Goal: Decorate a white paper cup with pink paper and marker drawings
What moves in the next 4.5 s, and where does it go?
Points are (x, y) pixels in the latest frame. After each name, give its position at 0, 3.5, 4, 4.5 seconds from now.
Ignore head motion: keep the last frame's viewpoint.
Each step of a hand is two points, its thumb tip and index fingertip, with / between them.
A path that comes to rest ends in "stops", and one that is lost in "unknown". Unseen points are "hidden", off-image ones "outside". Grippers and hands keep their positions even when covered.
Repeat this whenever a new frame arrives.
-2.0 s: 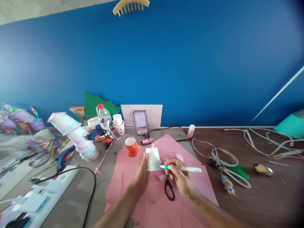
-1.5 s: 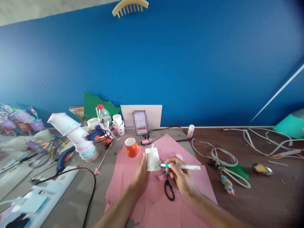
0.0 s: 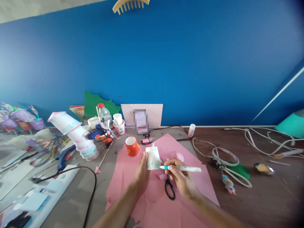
white marker with teal band: (181, 168) (172, 172) (180, 175) (179, 174)
right hand: (168, 164)/(166, 167) (166, 171)/(162, 160) (173, 168)/(163, 168) (167, 168)/(163, 170)

